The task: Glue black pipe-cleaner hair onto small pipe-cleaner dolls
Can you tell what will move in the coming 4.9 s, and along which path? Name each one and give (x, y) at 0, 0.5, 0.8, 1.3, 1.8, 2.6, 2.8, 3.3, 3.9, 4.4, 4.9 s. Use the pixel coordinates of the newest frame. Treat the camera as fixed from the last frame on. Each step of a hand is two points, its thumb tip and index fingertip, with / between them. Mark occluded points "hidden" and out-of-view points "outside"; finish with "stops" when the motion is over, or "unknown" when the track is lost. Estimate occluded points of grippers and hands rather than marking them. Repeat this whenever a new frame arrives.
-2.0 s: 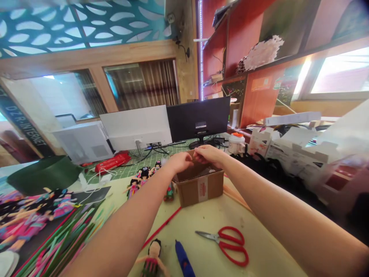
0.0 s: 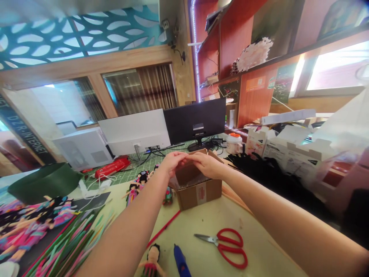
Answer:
left hand: (189, 153)/(188, 156) (191, 157)/(192, 158) (189, 157)/(188, 161) (195, 161)/(197, 165) (179, 147)/(191, 151) (186, 151)/(191, 153) (188, 150)/(193, 153) (184, 149)/(191, 153) (187, 151)/(196, 156) (186, 149)/(195, 153) (184, 149)/(193, 154)
right hand: (195, 163)/(183, 159) (196, 152)/(190, 150) (197, 149)/(195, 151) (187, 166)/(185, 163) (187, 151)/(190, 157) (188, 153)/(188, 157) (187, 152)/(186, 155) (188, 151)/(192, 156) (185, 157)/(185, 160) (188, 155)/(185, 157) (184, 156)/(183, 161)

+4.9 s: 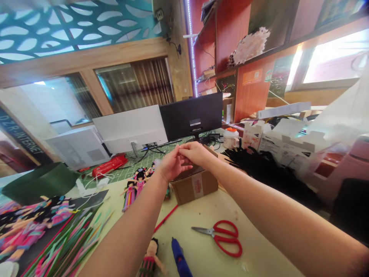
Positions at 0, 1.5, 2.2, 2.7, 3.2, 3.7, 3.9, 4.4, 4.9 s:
left hand: (180, 145)/(189, 150) (175, 144)/(188, 150) (182, 143)/(189, 150) (174, 142)/(186, 144) (168, 141)/(181, 143) (175, 145)/(181, 142) (174, 145)/(180, 141) (175, 146)/(181, 142) (174, 147)/(183, 151)
right hand: (179, 152)/(178, 157) (177, 150)/(176, 153) (181, 151)/(184, 153) (177, 149)/(177, 150) (189, 149)/(188, 151) (187, 149)/(187, 152) (189, 145)/(188, 149) (186, 147)/(187, 152) (187, 153)/(186, 156)

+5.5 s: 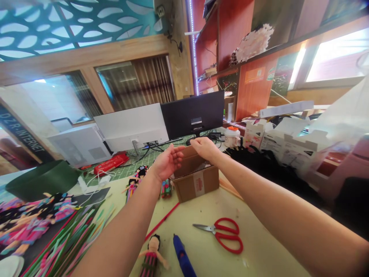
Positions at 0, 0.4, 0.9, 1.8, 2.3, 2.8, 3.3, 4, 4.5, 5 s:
left hand: (173, 144)/(184, 147) (176, 146)/(187, 154) (176, 143)/(189, 147) (183, 164)/(193, 150) (185, 164)/(193, 146) (185, 153)/(187, 155) (182, 151)/(186, 149) (188, 149)/(188, 150) (184, 148)/(186, 151) (188, 163)/(190, 163)
right hand: (191, 143)/(197, 150) (188, 153)/(189, 158) (194, 146)/(193, 150) (191, 150)/(189, 150) (191, 139)/(194, 144) (190, 147)/(189, 149) (187, 148)/(193, 153) (185, 148)/(183, 149) (184, 147)/(183, 148) (206, 150)/(200, 147)

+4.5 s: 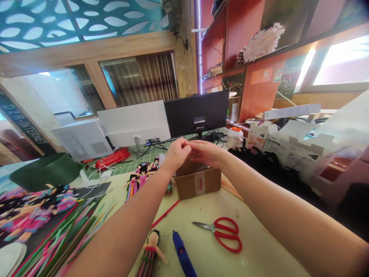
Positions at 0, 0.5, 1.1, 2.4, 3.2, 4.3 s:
left hand: (188, 146)/(189, 150) (190, 162)/(192, 162) (191, 158)/(194, 162) (151, 183)/(157, 182) (112, 259)/(115, 249) (130, 268)/(133, 269)
right hand: (188, 145)/(187, 146) (210, 149)/(204, 146) (237, 216)/(235, 214) (204, 169)/(199, 169) (199, 157)/(193, 150) outside

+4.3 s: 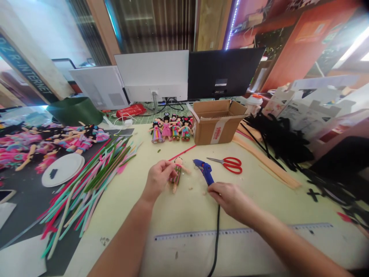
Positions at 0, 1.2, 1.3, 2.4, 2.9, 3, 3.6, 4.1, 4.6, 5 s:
pipe-cleaner doll in green and pink striped dress: (176, 172) (178, 166) (174, 161) (174, 162) stops
blue hot glue gun: (206, 172) (206, 170) (205, 168) (211, 165) stops
left hand: (175, 164)/(175, 167) (183, 169)/(179, 168) (180, 163)/(176, 161) (178, 167)/(176, 160) (177, 166)/(176, 160) stops
right hand: (212, 190)/(208, 195) (205, 177)/(210, 174) (203, 174)/(208, 175) (205, 168)/(203, 172) (203, 168)/(206, 176) stops

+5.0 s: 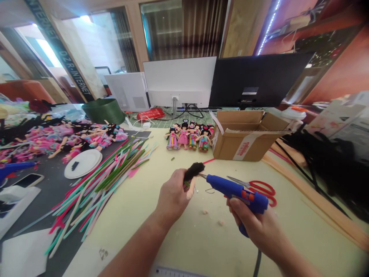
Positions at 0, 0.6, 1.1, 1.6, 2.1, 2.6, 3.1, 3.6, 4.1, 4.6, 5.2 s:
pipe-cleaner doll in green and pink striped dress: (189, 179) (189, 180) (189, 180) (189, 180) (189, 180) (189, 180) (189, 179) (183, 173) (184, 174) (187, 174) (188, 174)
blue hot glue gun: (237, 193) (239, 192) (240, 193) (241, 192) (242, 192) (241, 191) (238, 193) (231, 183) (232, 189) stops
right hand: (229, 195)/(232, 209) (230, 194)/(235, 210) (230, 195)/(238, 213) (232, 194)/(239, 214) (232, 194)/(241, 215) (233, 194)/(240, 213) (228, 197)/(236, 206) (226, 186)/(229, 188) (221, 212)/(215, 218) (210, 210)/(204, 212) (210, 201)/(202, 199)

